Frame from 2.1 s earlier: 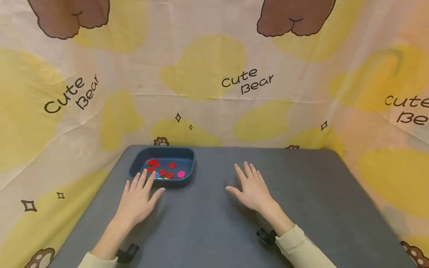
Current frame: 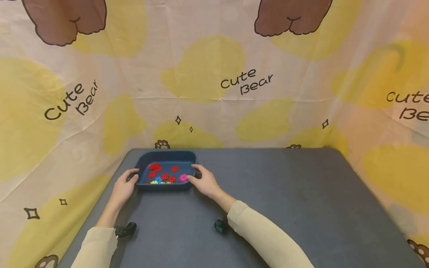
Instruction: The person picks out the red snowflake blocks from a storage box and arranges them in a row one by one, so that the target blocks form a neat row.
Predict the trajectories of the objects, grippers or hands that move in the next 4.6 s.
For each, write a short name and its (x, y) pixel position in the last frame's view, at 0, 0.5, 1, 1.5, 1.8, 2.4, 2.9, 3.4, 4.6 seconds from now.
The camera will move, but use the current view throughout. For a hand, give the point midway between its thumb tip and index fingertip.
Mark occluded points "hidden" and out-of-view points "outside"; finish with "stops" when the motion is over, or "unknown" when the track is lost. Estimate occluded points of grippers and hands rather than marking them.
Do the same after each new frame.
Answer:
dark blue storage box: (166, 170) (172, 172) (183, 175) (197, 175) (205, 176) (213, 182) (212, 186) (208, 187) (208, 187)
left hand: (135, 172) (142, 174) (153, 176) (166, 178) (174, 178) (182, 184) (180, 188) stops
right hand: (187, 170) (194, 173) (207, 175) (221, 177) (229, 178) (239, 184) (239, 188) (241, 181) (209, 188)

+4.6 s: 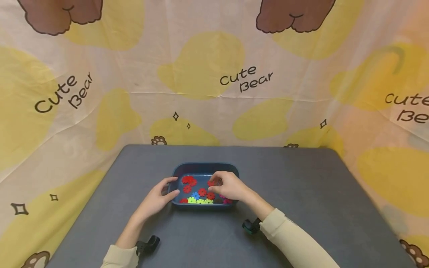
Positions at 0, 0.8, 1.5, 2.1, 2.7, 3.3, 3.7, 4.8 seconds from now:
red snowflake block: (210, 196) (210, 195) (208, 194) (213, 185) (228, 174) (243, 164) (245, 169) (246, 173)
right hand: (206, 187) (205, 196) (204, 197) (208, 188) (224, 177) (240, 167) (242, 171) (239, 165)

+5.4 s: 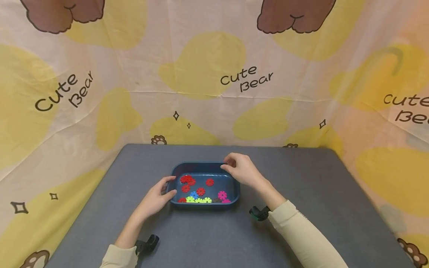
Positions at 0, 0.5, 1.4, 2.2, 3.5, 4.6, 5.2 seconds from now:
red snowflake block: (210, 182) (210, 182) (208, 182) (208, 183) (240, 169) (256, 170) (254, 172)
right hand: (220, 166) (208, 174) (204, 185) (202, 186) (235, 172) (252, 172) (251, 171)

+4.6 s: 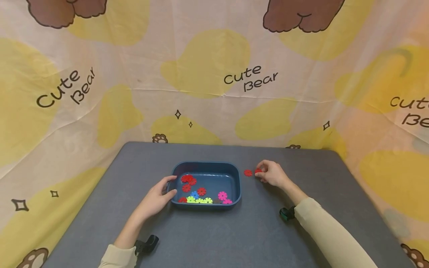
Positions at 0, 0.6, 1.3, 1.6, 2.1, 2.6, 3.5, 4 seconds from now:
right hand: (254, 172) (254, 172) (251, 165) (243, 165) (221, 172) (206, 182) (196, 191) (196, 193)

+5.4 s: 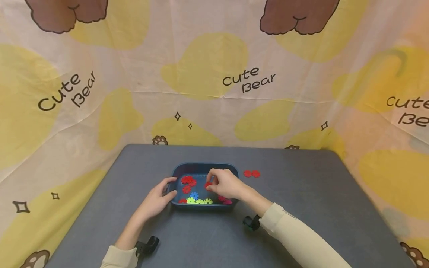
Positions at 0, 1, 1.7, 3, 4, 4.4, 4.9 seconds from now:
red snowflake block: (209, 185) (241, 170) (263, 169) (263, 175) stops
right hand: (204, 187) (238, 172) (260, 170) (257, 169) (217, 172) (201, 179) (185, 190)

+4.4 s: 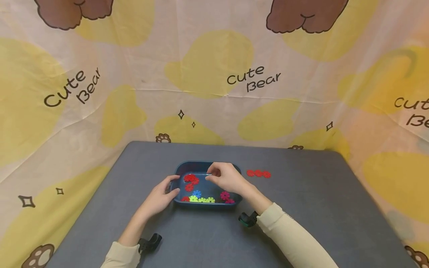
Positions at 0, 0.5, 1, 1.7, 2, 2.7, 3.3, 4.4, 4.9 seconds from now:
red snowflake block: (186, 199) (186, 199) (186, 199) (187, 197) (191, 193) (204, 188) (224, 183) (274, 174) (277, 173)
right hand: (204, 178) (188, 189) (181, 197) (185, 197) (188, 194) (201, 188) (221, 184) (271, 176) (276, 173)

